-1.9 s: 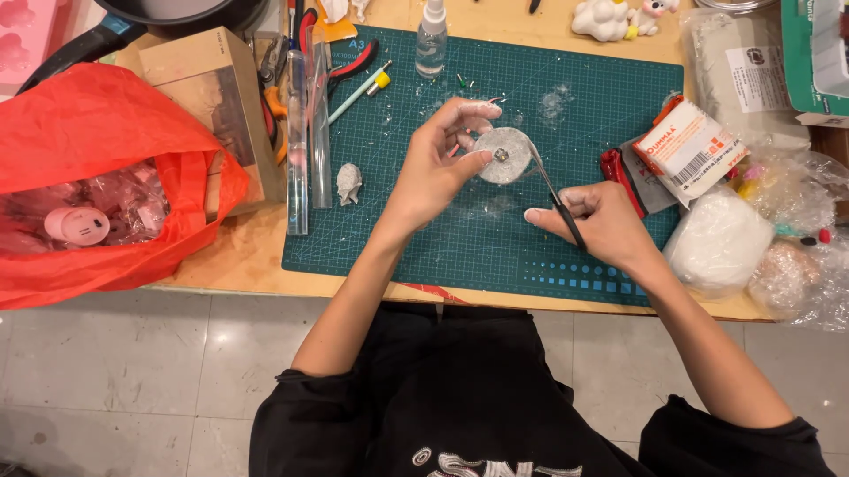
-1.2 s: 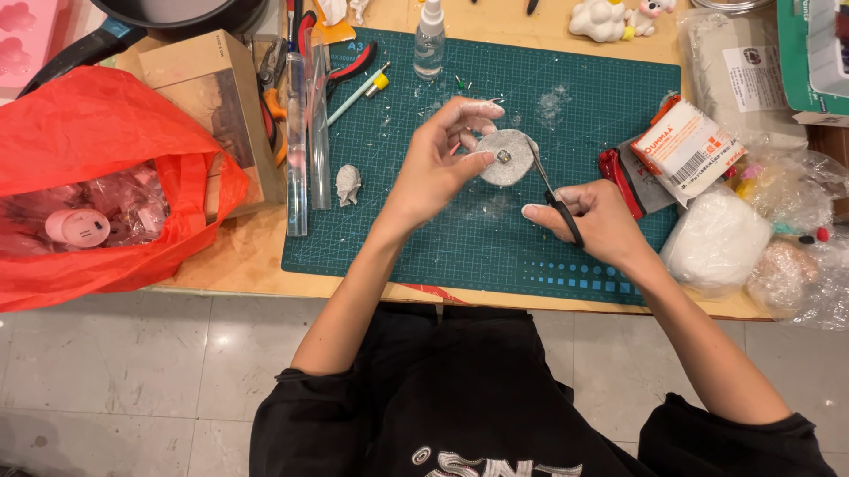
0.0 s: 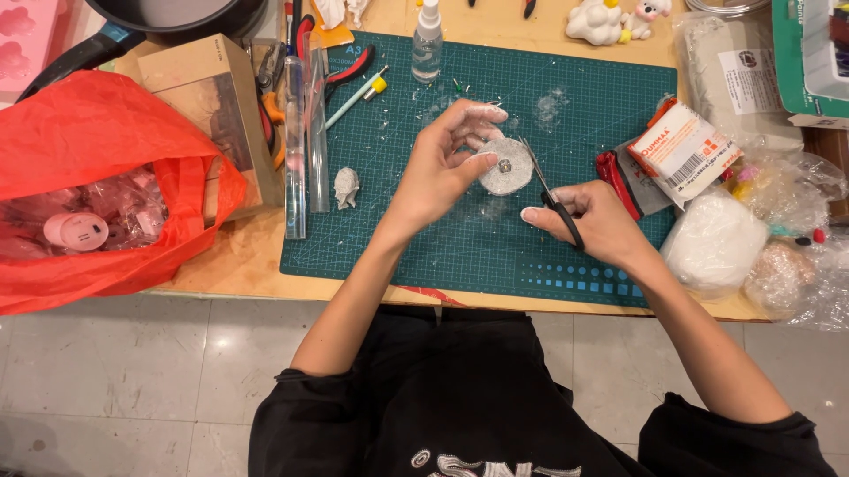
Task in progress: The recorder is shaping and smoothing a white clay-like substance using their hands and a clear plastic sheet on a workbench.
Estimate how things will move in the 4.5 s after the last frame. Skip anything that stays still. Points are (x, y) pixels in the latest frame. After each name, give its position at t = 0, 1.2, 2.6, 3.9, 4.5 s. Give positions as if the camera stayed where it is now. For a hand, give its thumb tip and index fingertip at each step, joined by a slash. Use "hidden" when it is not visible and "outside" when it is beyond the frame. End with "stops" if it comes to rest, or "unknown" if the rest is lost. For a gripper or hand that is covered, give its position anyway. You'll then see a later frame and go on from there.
round gray-white clay disc: (505, 166) (504, 176) (501, 185) (511, 171) (508, 183)
left hand: (495, 161)/(500, 119) (503, 163)/(512, 124) (505, 172)/(517, 126) (499, 173)/(501, 147) (500, 179)/(506, 160)
right hand: (528, 216)/(573, 232) (531, 222)/(580, 230) (535, 227)/(589, 234) stops

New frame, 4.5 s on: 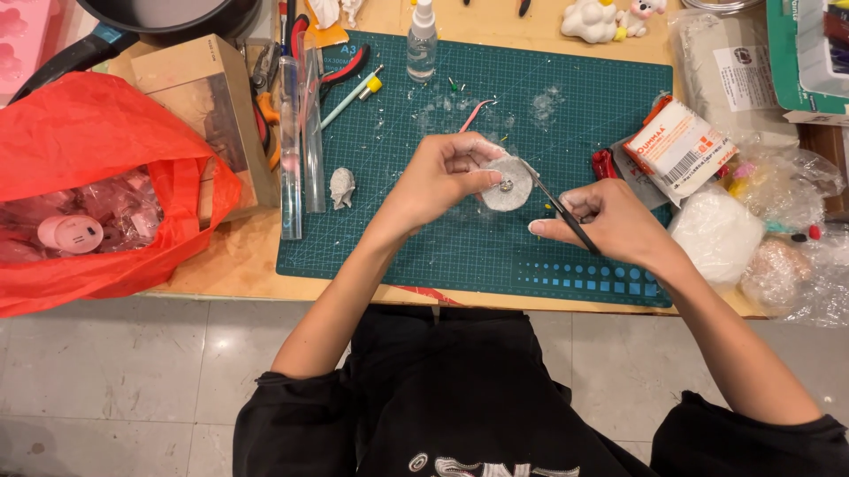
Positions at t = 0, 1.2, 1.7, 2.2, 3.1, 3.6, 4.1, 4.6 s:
round gray-white clay disc: (505, 184) (479, 188) (459, 143) (496, 74) (487, 109) (484, 114) (482, 126) (481, 129)
black-handled scissors: (557, 207) (542, 204) (543, 166) (497, 149) stops
left hand: (498, 180)/(504, 162) (480, 174)/(485, 166) (451, 133)/(458, 120) (482, 69)/(484, 39) (473, 96)/(470, 86) (476, 103)/(481, 80) (474, 107)/(482, 94) (476, 109)/(490, 83)
right hand: (537, 229)/(587, 236) (527, 230)/(597, 224) (526, 203)/(575, 188) (517, 72)/(491, 67) (498, 94)/(482, 92) (498, 100)/(479, 102) (495, 110)/(481, 111) (492, 118)/(476, 118)

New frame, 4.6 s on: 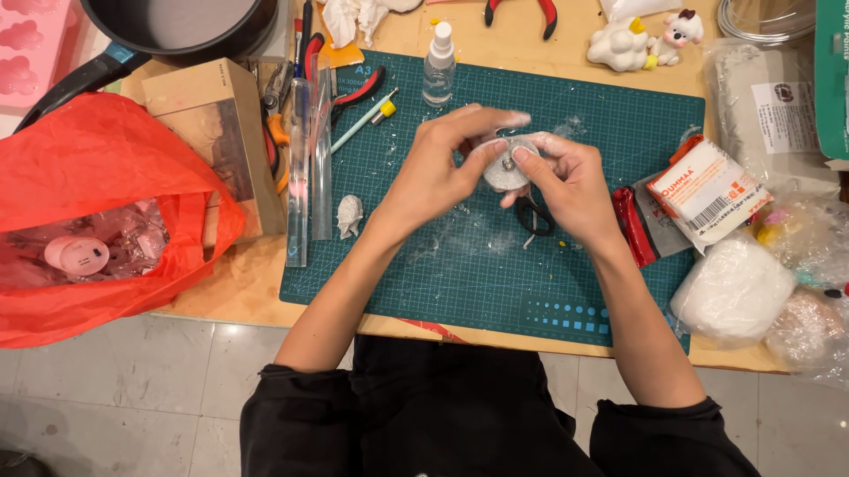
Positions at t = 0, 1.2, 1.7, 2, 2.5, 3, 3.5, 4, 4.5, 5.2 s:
left hand: (503, 146)/(521, 118) (504, 148)/(504, 141) (496, 140)/(504, 127) (504, 146)/(516, 130) (497, 140)/(510, 117) (498, 143)/(507, 130) (495, 136)/(504, 121) (502, 146)/(501, 139) (502, 142)/(503, 141) (497, 141)/(503, 118)
right hand: (520, 153)/(502, 149) (519, 148)/(503, 142) (521, 145)/(504, 134) (522, 145)/(503, 140) (525, 143)/(504, 145) (523, 146)/(502, 148) (519, 147)/(500, 147) (520, 146)/(496, 155) (520, 148)/(493, 165) (524, 145)/(498, 150)

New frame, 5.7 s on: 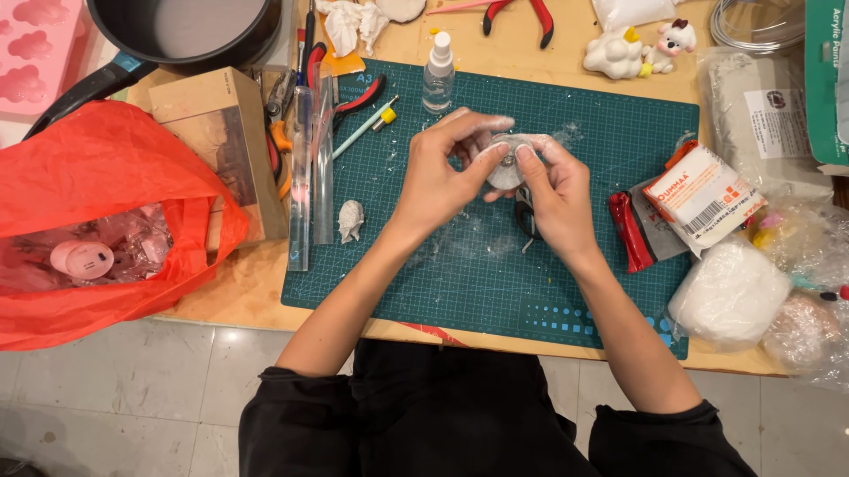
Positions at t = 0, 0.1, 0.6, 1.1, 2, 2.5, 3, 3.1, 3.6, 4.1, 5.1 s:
round gray-white clay disc: (507, 162) (506, 163) (512, 161) (513, 156) (515, 149) (520, 148) (514, 154) (514, 155) (517, 159) stops
left hand: (505, 150)/(508, 126) (502, 149)/(506, 136) (507, 165)/(503, 153) (503, 160)/(508, 136) (497, 142)/(498, 137) (501, 149)/(497, 142) (497, 156)/(496, 140) (499, 157)/(499, 138) (507, 170)/(505, 141) (509, 176)/(511, 144) (505, 171)/(511, 153)
right hand: (521, 151)/(501, 145) (519, 155)/(502, 146) (526, 164)/(524, 150) (527, 157)/(518, 144) (526, 145)/(517, 134) (533, 146)/(525, 133) (530, 160)/(530, 140) (531, 159)/(531, 141) (532, 164)/(532, 146) (533, 164)/(530, 150) (524, 166)/(518, 153)

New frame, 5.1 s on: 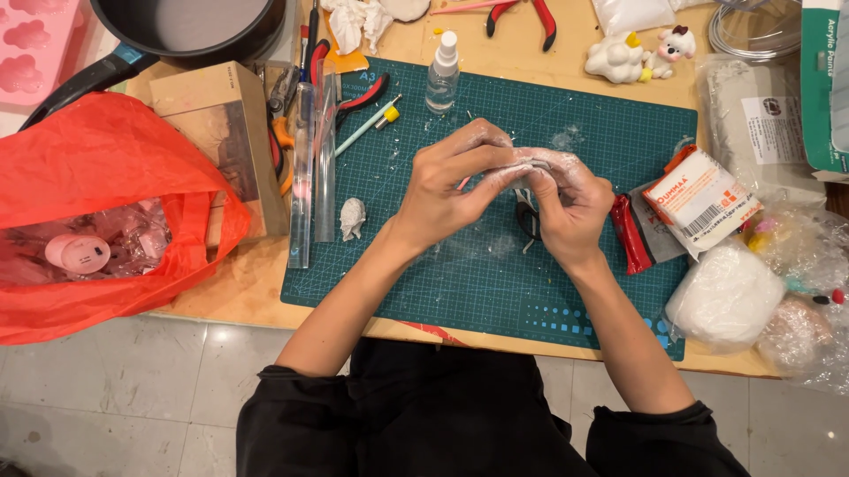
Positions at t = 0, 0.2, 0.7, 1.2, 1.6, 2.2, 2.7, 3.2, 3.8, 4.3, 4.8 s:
round gray-white clay disc: (525, 163) (524, 160) (520, 157) (529, 156) (524, 160) (517, 182) (528, 149) (546, 141) (528, 144) (520, 149) (514, 145)
left hand: (514, 172)/(521, 154) (525, 181)/(529, 131) (506, 161)/(511, 142) (521, 173)/(524, 122) (513, 167)/(532, 125) (512, 179)/(526, 154) (492, 151)/(514, 132) (495, 132)/(505, 126) (501, 142)/(505, 151) (501, 142)/(504, 153) (506, 149)/(505, 151)
right hand: (531, 167)/(525, 154) (545, 161)/(538, 147) (536, 157)/(534, 142) (547, 155)/(544, 142) (538, 158)/(534, 144) (530, 170)/(520, 156) (552, 144)/(531, 134) (579, 139)/(537, 143) (553, 146)/(537, 146) (548, 145)/(523, 136) (538, 146)/(513, 134)

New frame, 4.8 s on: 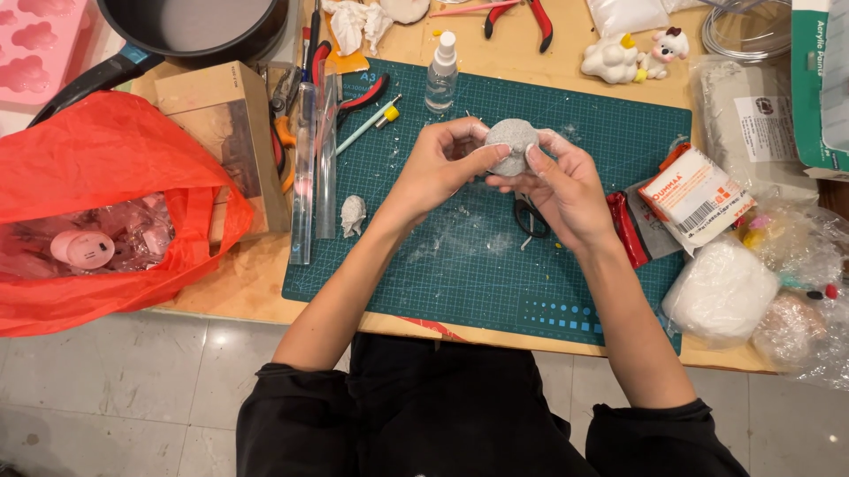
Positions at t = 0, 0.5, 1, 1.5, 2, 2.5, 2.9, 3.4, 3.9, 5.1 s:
round gray-white clay disc: (511, 147) (586, 116) (606, 170) (586, 184) (505, 235) (529, 195) (533, 203) (537, 212) stops
black-handled scissors: (524, 203) (524, 203) (568, 226) (447, 163) (401, 157) (388, 175) (390, 190) (372, 205) stops
thin strip of white clay: (527, 241) (527, 241) (527, 241) (527, 241) (527, 241) (527, 241) (527, 241) (451, 189) hidden (431, 206)
left hand: (503, 151)/(503, 153) (506, 159)/(505, 155) (527, 234)/(532, 207) (417, 84)/(421, 101) (363, 112)/(365, 118) (371, 120)/(369, 127) (381, 120)/(378, 127) (409, 199)/(408, 192) (401, 169)/(388, 169) (357, 173)/(379, 162)
right hand: (534, 147)/(510, 137) (621, 115)/(587, 110) (638, 171)/(609, 171) (615, 183)/(590, 181) (517, 226)/(505, 233) (538, 207)/(531, 195) (547, 209)/(538, 199) (560, 208)/(546, 214) stops

